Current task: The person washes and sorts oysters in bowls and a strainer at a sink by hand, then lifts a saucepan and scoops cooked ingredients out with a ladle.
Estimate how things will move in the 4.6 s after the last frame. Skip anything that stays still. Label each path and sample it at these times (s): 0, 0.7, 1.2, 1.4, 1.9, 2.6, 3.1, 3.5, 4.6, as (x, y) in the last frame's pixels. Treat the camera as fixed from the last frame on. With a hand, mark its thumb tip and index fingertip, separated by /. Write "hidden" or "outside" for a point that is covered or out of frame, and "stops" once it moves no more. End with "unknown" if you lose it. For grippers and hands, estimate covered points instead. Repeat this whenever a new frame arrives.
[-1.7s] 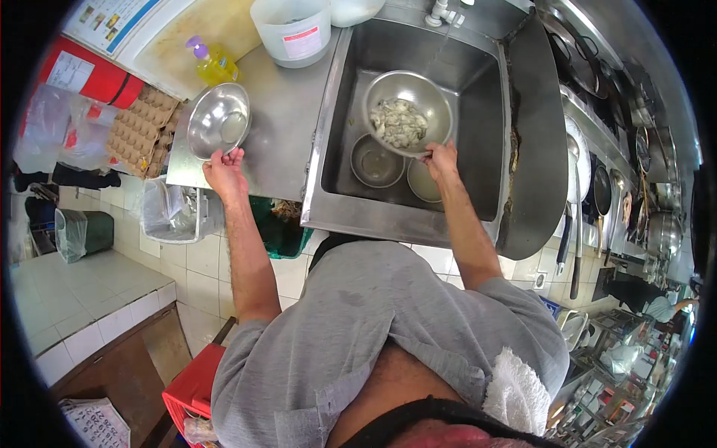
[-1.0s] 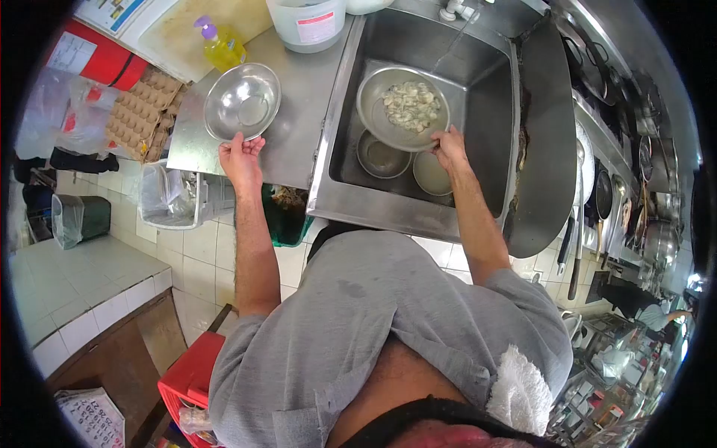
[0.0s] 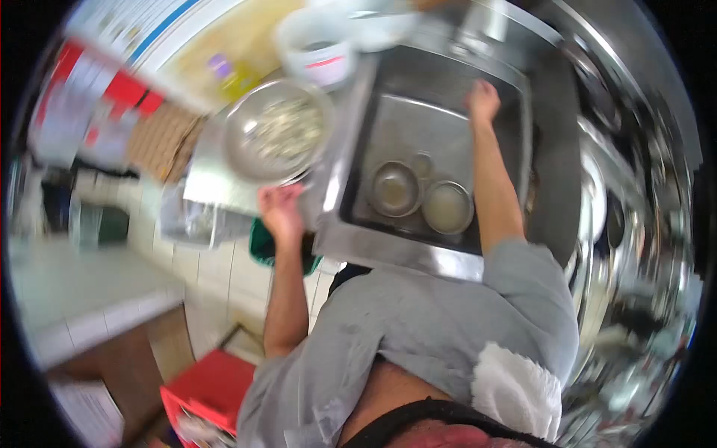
steel bowl of noodles and vegetables: hidden hidden hidden hidden outside outside outside outside (193, 216)
bunch of shucked oysters: (287, 129) (287, 129) (287, 129) hidden hidden hidden hidden hidden (274, 143)
left hand: (273, 187)/(274, 188) (279, 184)/(282, 185) (289, 253)/(273, 248) (313, 321)/(282, 312) (379, 410)/(376, 412) outside outside outside (198, 233)/(201, 228)
right hand: (475, 82)/(479, 81) (477, 38)/(474, 43) (402, 113)/(405, 99) (330, 187)/(329, 159) (278, 395)/(270, 393) (372, 412)/(367, 408) (384, 397)/(378, 395) (342, 387)/(334, 383) (286, 136)/(277, 131)

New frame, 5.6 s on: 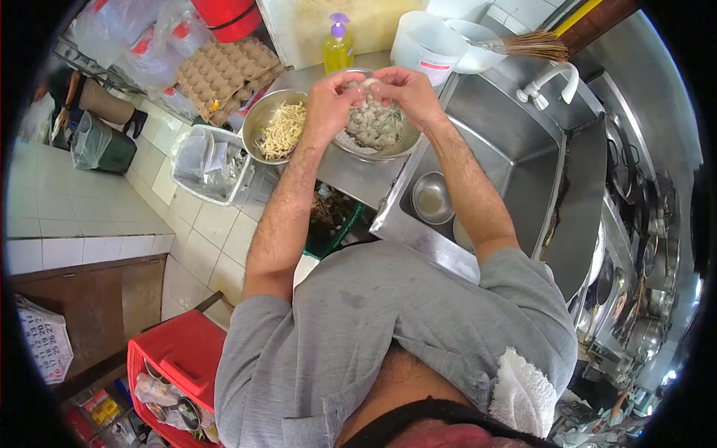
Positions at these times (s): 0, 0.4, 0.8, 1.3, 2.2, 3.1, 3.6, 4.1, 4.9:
left hand: (361, 89)/(363, 81) (299, 96)/(294, 93) (343, 92)/(339, 73) (369, 76)/(368, 74) (345, 69)/(343, 60) (352, 86)/(347, 68) (366, 72)/(368, 69) (359, 69)/(370, 69) (291, 101)/(282, 100)
right hand: (376, 87)/(374, 79) (366, 125)/(357, 112) (380, 104)/(376, 102) (390, 73)/(385, 67) (348, 60)/(346, 56) (376, 99)/(371, 93) (382, 77)/(381, 71) (377, 75)/(377, 66) (368, 121)/(361, 104)

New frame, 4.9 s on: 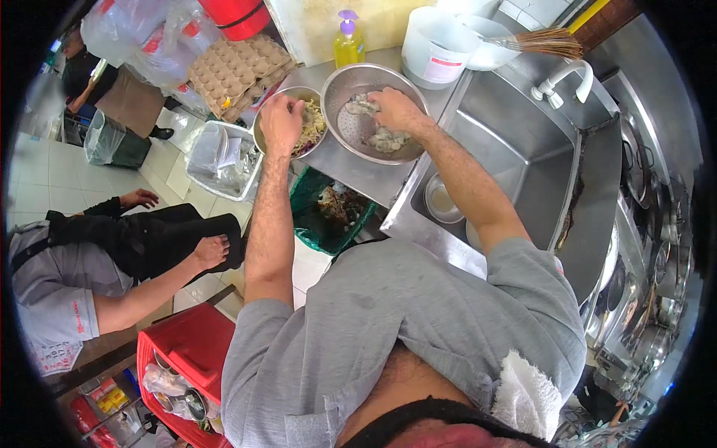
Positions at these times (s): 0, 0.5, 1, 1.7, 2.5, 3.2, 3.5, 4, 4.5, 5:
left hand: (300, 100)/(291, 98) (352, 87)/(339, 61) (381, 79)/(383, 67) (290, 84)/(294, 76) (284, 105)/(277, 89) (243, 142)/(234, 137) (224, 178)/(223, 170) (261, 130)/(256, 121) (271, 98)/(271, 100) (284, 124)/(281, 121)
right hand: (378, 119)/(371, 101) (395, 83)/(393, 77) (391, 82)/(386, 71) (305, 86)/(303, 75) (288, 89)/(281, 82) (291, 84)/(282, 74) (351, 80)/(350, 72) (377, 117)/(371, 101) (378, 113)/(372, 101) (389, 109)/(387, 102)

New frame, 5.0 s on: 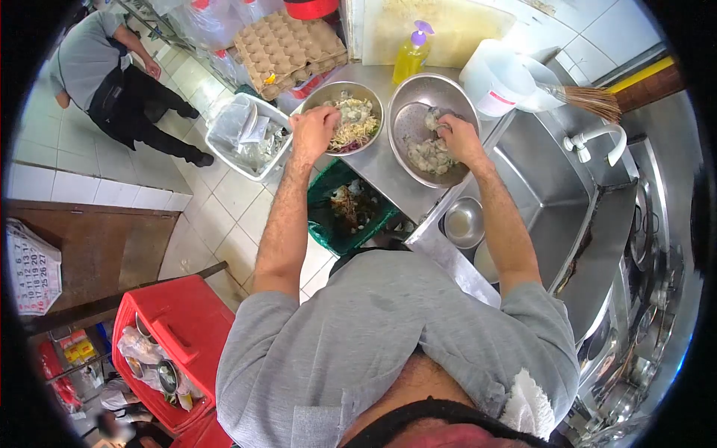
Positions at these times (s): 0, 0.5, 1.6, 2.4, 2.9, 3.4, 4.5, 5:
bunch of shucked oysters: (431, 152) (435, 152) (432, 153) (458, 162) stops
left hand: (338, 117)/(335, 113) (337, 116)/(331, 113) (370, 97)/(362, 94) (448, 105)/(448, 89) (357, 93)/(356, 81) (358, 97)/(352, 89) (461, 116)/(460, 102) (465, 122)/(462, 98)
right hand: (442, 130)/(440, 122) (457, 127)/(456, 123) (435, 160)/(429, 147) (453, 102)/(447, 99) (369, 71)/(362, 61) (374, 73)/(365, 56) (474, 116)/(468, 100) (474, 111)/(468, 104)

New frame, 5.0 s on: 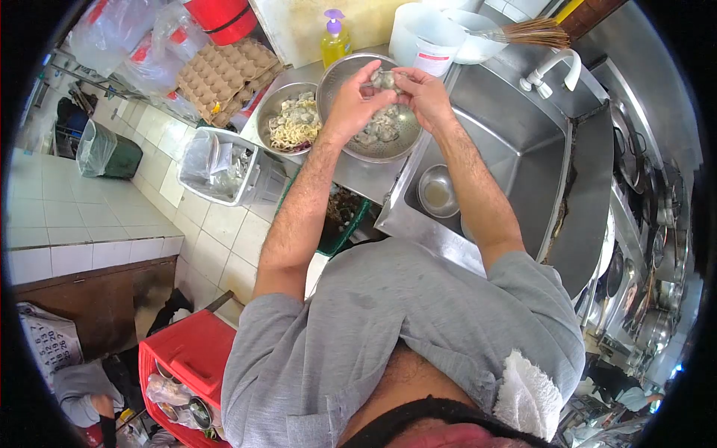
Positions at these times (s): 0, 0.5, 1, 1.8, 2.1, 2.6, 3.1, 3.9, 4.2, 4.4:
left hand: (387, 90)/(379, 68) (378, 78)/(381, 76) (369, 75)/(368, 69) (283, 99)/(279, 100) (288, 100)/(283, 100) (295, 71)/(301, 62) (288, 98)/(285, 88) (384, 91)/(377, 67) (371, 79)/(365, 63) (335, 70)/(328, 54)
right hand: (396, 77)/(391, 72) (393, 76)/(390, 73) (380, 64)/(378, 65) (340, 70)/(339, 69) (386, 119)/(383, 119) (326, 63)/(330, 67) (374, 111)/(375, 100) (380, 78)/(375, 69) (374, 71)/(372, 66) (332, 56)/(332, 52)

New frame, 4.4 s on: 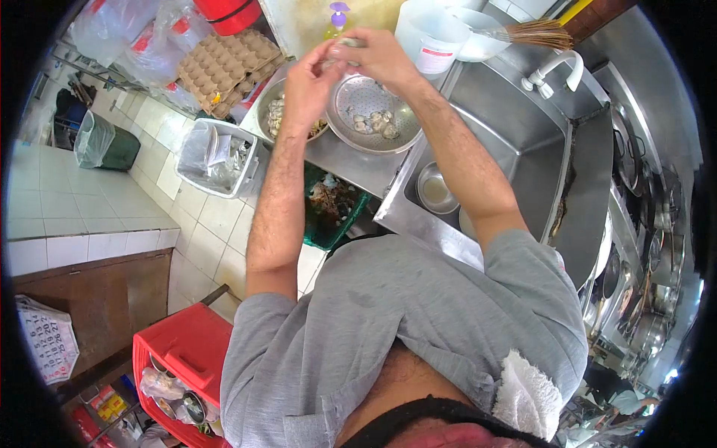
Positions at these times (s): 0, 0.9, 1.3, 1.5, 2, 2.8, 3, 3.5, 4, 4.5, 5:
bunch of shucked oysters: (376, 123) (376, 123) (376, 123) (376, 123) (387, 124) (389, 83) (380, 81) (389, 79) (363, 73) (331, 73) (277, 94)
left hand: (340, 60)/(334, 44) (272, 88)/(267, 79) (275, 97)/(273, 80) (276, 90)/(277, 72) (362, 116)/(365, 112) (388, 89)/(387, 78) (387, 88)/(385, 70) (380, 82)/(387, 72) (369, 71)/(370, 65) (333, 65)/(336, 58) (260, 76)/(271, 70)
right hand: (338, 46)/(338, 43) (284, 75)/(281, 63) (301, 55)/(301, 52) (377, 73)/(376, 68) (392, 111)/(387, 103) (390, 80)/(387, 71) (389, 79)/(386, 69) (396, 80)/(391, 66) (392, 107)/(390, 106) (370, 64)/(367, 65) (271, 83)/(269, 77)

